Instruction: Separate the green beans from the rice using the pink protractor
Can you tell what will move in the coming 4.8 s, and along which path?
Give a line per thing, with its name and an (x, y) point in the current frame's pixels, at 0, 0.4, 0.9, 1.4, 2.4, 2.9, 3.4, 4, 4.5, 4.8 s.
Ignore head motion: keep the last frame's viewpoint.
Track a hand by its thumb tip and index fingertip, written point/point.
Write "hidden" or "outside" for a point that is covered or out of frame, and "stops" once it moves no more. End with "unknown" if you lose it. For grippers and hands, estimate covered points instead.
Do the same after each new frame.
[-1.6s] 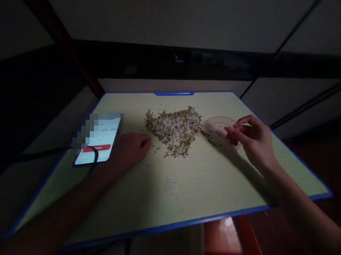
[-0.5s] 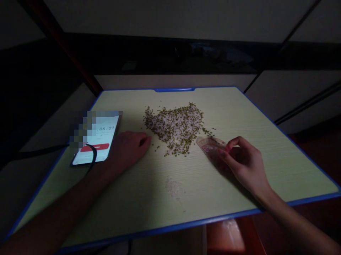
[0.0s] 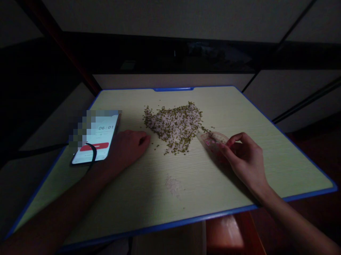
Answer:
pink transparent protractor: (214, 142) (207, 146) (209, 144) (212, 129) (206, 132) (206, 132) (205, 133) (206, 135) (206, 136) (206, 138)
right hand: (217, 145)/(228, 146) (209, 149)/(219, 149) (212, 148)/(221, 146) (216, 132)/(217, 128) (212, 132)/(206, 129) (212, 133)/(206, 130) (210, 133)/(206, 130) (212, 134)/(207, 132) (213, 137)/(210, 135) (214, 139)/(211, 137)

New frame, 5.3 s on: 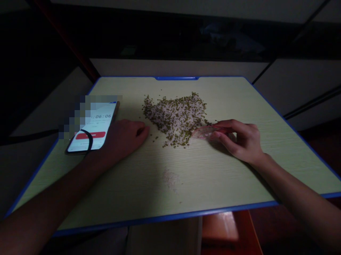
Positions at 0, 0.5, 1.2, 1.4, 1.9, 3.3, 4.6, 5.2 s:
pink transparent protractor: (207, 132) (206, 132) (206, 133) (206, 134) (205, 135) (205, 138) stops
right hand: (215, 134)/(212, 132) (215, 135)/(211, 133) (213, 135)/(210, 133) (213, 136)/(210, 135) (212, 136)/(209, 134) (212, 140)/(210, 139) stops

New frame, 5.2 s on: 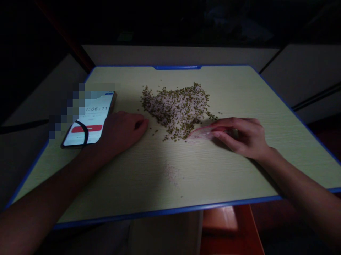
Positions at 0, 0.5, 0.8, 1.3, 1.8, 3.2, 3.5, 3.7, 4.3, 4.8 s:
pink transparent protractor: (205, 132) (204, 134) (203, 136) (202, 136) (204, 133) (199, 139) (197, 143) (192, 151) (219, 141) (220, 156)
right hand: (213, 134)/(210, 133) (213, 136)/(209, 134) (211, 136)/(208, 135) (211, 138)/(208, 137) (213, 135)/(209, 133) (209, 141)/(204, 141) (206, 145)/(204, 145) (202, 154)/(199, 152) (226, 144)/(237, 140) (223, 157)/(233, 162)

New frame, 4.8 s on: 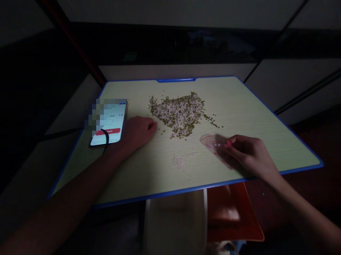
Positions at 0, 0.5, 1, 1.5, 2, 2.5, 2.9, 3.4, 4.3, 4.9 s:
pink transparent protractor: (216, 147) (191, 155) (183, 157) (174, 140) (168, 163) (172, 172) (175, 173) (180, 169) (188, 161) (180, 162)
small batch of white rice grains: (181, 161) (181, 161) (178, 164) (176, 163) (174, 167) (179, 175) (181, 177) (185, 180) (186, 182) (186, 182)
right hand: (218, 146)/(227, 151) (197, 153)/(200, 158) (186, 159)/(195, 163) (181, 140)/(177, 139) (169, 157)/(164, 161) (173, 166)/(167, 170) (176, 168)/(169, 170) (184, 166)/(178, 164) (193, 161)/(203, 169) (182, 162)/(196, 170)

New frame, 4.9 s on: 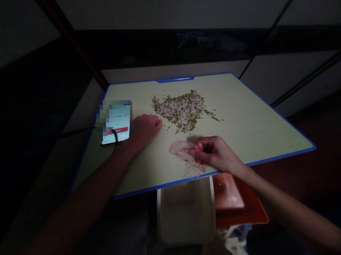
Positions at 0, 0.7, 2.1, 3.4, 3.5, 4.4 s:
pink transparent protractor: (186, 153) (188, 160) (188, 166) (191, 164) (192, 161) (232, 99)
right hand: (188, 153)/(202, 159) (190, 158)/(186, 155) (189, 163)/(186, 164) (193, 163)/(186, 160) (194, 160)/(188, 156) (237, 95)/(237, 99)

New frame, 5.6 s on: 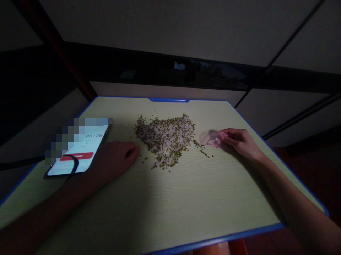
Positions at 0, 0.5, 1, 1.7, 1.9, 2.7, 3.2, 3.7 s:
pink transparent protractor: (214, 138) (214, 139) (212, 138) (210, 138) (210, 138) (209, 137) (207, 135) (205, 134)
right hand: (216, 136)/(217, 140) (216, 137)/(215, 141) (215, 136)/(215, 139) (213, 136)/(215, 140) (213, 136)/(213, 139) (212, 135)/(213, 139) (211, 132)/(212, 136) (208, 131)/(210, 135)

